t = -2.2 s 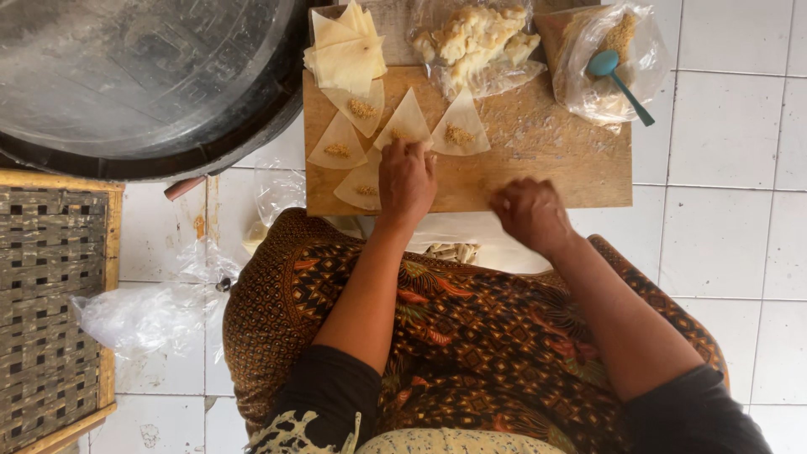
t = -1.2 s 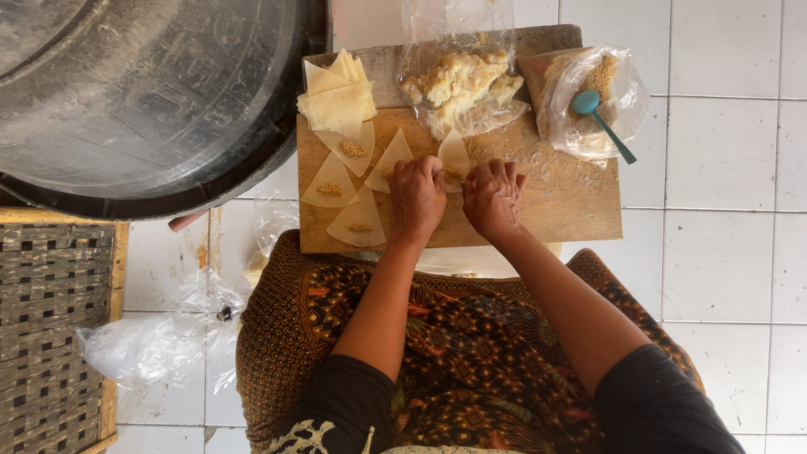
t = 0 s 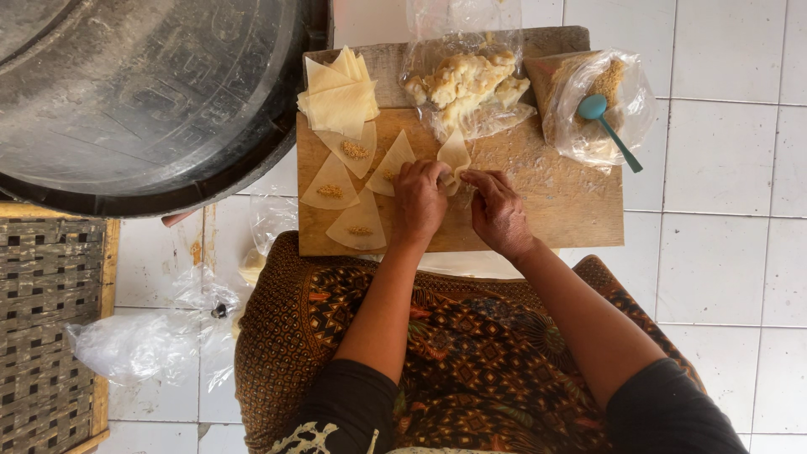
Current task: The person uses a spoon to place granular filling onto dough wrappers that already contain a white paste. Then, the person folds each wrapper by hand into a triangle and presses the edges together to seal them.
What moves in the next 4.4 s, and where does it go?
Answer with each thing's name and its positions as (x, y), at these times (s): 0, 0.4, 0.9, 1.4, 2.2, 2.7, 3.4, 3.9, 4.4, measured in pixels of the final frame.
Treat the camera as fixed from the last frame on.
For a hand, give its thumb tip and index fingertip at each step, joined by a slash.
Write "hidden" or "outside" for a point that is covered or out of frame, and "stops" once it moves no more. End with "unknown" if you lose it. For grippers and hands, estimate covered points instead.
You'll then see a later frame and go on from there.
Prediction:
triangular dough wrapper with filling: (453, 164) (453, 164) (456, 163) (456, 163) (453, 207) (451, 209) (451, 208) (454, 214) (455, 214)
left hand: (436, 183)/(444, 170) (445, 186)/(450, 177) (447, 187)/(445, 177) (442, 180)/(444, 171) (432, 220)/(433, 228) (445, 230)/(445, 226) stops
right hand: (482, 190)/(466, 174) (471, 196)/(462, 182) (467, 176)/(468, 176) (471, 183)/(462, 176) (456, 222)/(461, 221) (471, 227)/(463, 227) (489, 146)/(464, 129) (485, 214)/(455, 190) (476, 204)/(446, 190)

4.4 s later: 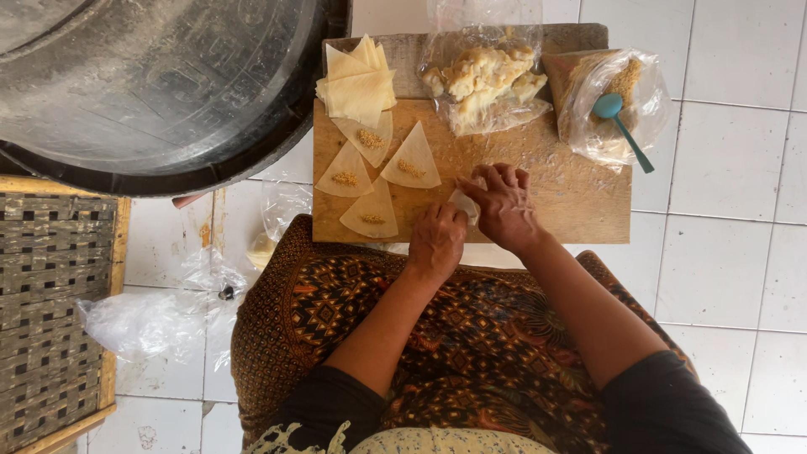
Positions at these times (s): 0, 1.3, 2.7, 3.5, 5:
triangular dough wrapper with filling: (464, 207) (463, 206) (463, 225) (470, 186) hidden
left hand: (457, 225)/(459, 220) (448, 219)/(452, 217) (451, 225)/(454, 194) (458, 344)/(456, 339) (373, 225)/(365, 228)
right hand: (485, 198)/(456, 183) (489, 243)/(474, 211) (467, 222)/(473, 185) (483, 183)/(485, 159) (442, 220)/(427, 202)

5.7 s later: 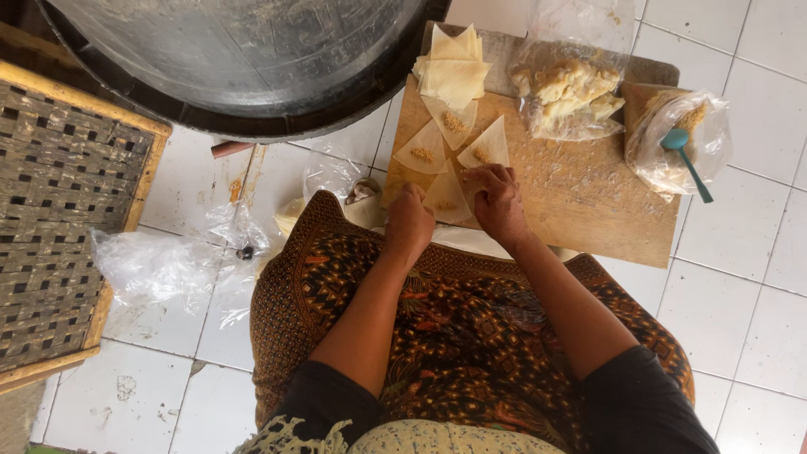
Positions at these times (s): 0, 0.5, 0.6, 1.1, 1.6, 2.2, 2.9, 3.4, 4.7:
triangular dough wrapper with filling: (445, 198) (455, 207) (457, 206) (456, 205) (457, 201) (458, 202) (461, 195) stops
left hand: (425, 205)/(420, 193) (436, 216)/(436, 202) (436, 217)/(434, 204) (439, 210)/(435, 209) (439, 205)/(437, 203) (444, 207)/(440, 206) (455, 203)/(449, 192) (443, 208)/(442, 190) (442, 212)/(450, 202)
right hand: (490, 191)/(469, 175) (497, 193)/(469, 174) (493, 191)/(474, 176) (489, 212)/(471, 181) (493, 219)/(462, 191) (501, 224)/(495, 219) (469, 223)/(474, 212) (470, 232)/(463, 214) (473, 231)/(470, 221)

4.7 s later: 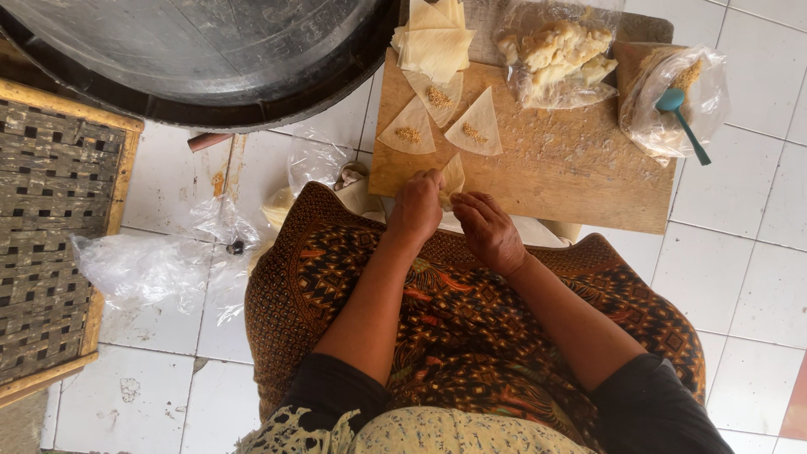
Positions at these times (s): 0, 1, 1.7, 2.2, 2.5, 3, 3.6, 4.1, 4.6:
triangular dough wrapper with filling: (451, 182) (451, 180) (450, 177) (451, 178) (450, 177) (453, 178) (467, 189) (479, 199) hidden
left hand: (428, 195)/(437, 185) (436, 192)/(441, 193) (433, 191)/(436, 189) (434, 187)/(436, 185) (444, 205)/(440, 188) (447, 210)/(441, 169) (442, 166)/(441, 153) (458, 179)/(447, 189) (446, 138)/(433, 135)
right hand: (462, 214)/(457, 204) (459, 200)/(454, 196) (455, 191)/(459, 191) (457, 188)/(457, 184) (461, 206)/(456, 184) (453, 224)/(458, 184) (455, 184)/(459, 154) (485, 217)/(492, 208) (495, 160)/(506, 156)

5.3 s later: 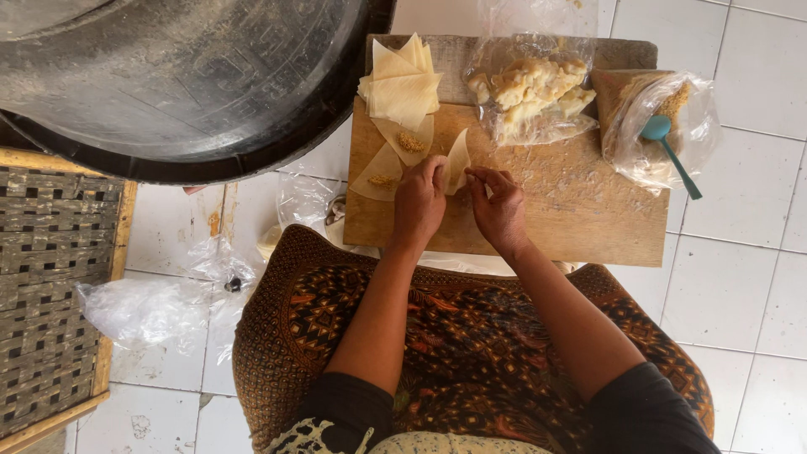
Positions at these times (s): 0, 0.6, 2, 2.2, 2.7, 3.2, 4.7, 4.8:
triangular dough wrapper with filling: (455, 166) (453, 163) (457, 172) (459, 200) stops
left hand: (442, 169)/(443, 160) (438, 172)/(442, 159) (437, 189)/(438, 183) (440, 211)/(440, 212) (443, 215)/(442, 211) (455, 229)/(453, 214) (452, 222)/(449, 214) (448, 211)/(448, 205)
right hand: (470, 179)/(469, 171) (458, 195)/(457, 183) (458, 187)/(462, 188) (459, 216)/(467, 214) (469, 217)/(461, 213) (524, 153)/(510, 135) (493, 192)/(464, 195) (504, 201)/(477, 196)

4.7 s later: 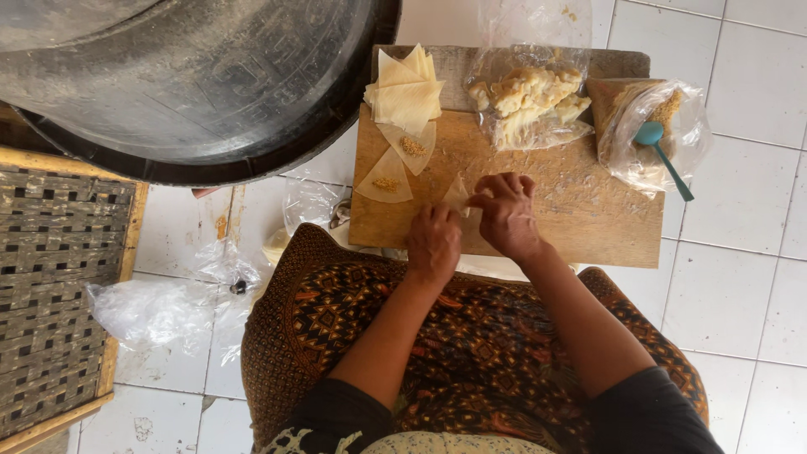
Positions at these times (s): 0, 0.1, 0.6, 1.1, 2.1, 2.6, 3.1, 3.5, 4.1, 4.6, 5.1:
triangular dough wrapper with filling: (456, 198) (456, 197) (459, 195) (459, 195) (454, 172) hidden hidden hidden hidden hidden hidden
triangular dough wrapper with filling: (385, 179) (385, 179) (385, 179) (385, 179) (385, 179) (407, 165) (412, 167) (410, 170) (434, 202) (432, 200) (437, 204)
left hand: (454, 225)/(451, 217) (449, 214)/(449, 208) (443, 200)/(445, 201) (439, 215)/(444, 195) (436, 187)/(442, 161) (380, 183)/(381, 178) (387, 184)/(384, 178) (391, 179)/(389, 179) (412, 211)/(412, 202) (417, 216)/(415, 204) (423, 221)/(416, 206)
right hand: (493, 196)/(465, 198) (504, 205)/(478, 200) (478, 233)/(461, 207) (455, 237)/(465, 195) (470, 189)/(471, 155) (506, 237)/(507, 214) (451, 210)/(456, 193) (435, 186)/(439, 169) (459, 218)/(458, 204) (448, 219)/(438, 177) (477, 198)/(443, 171)

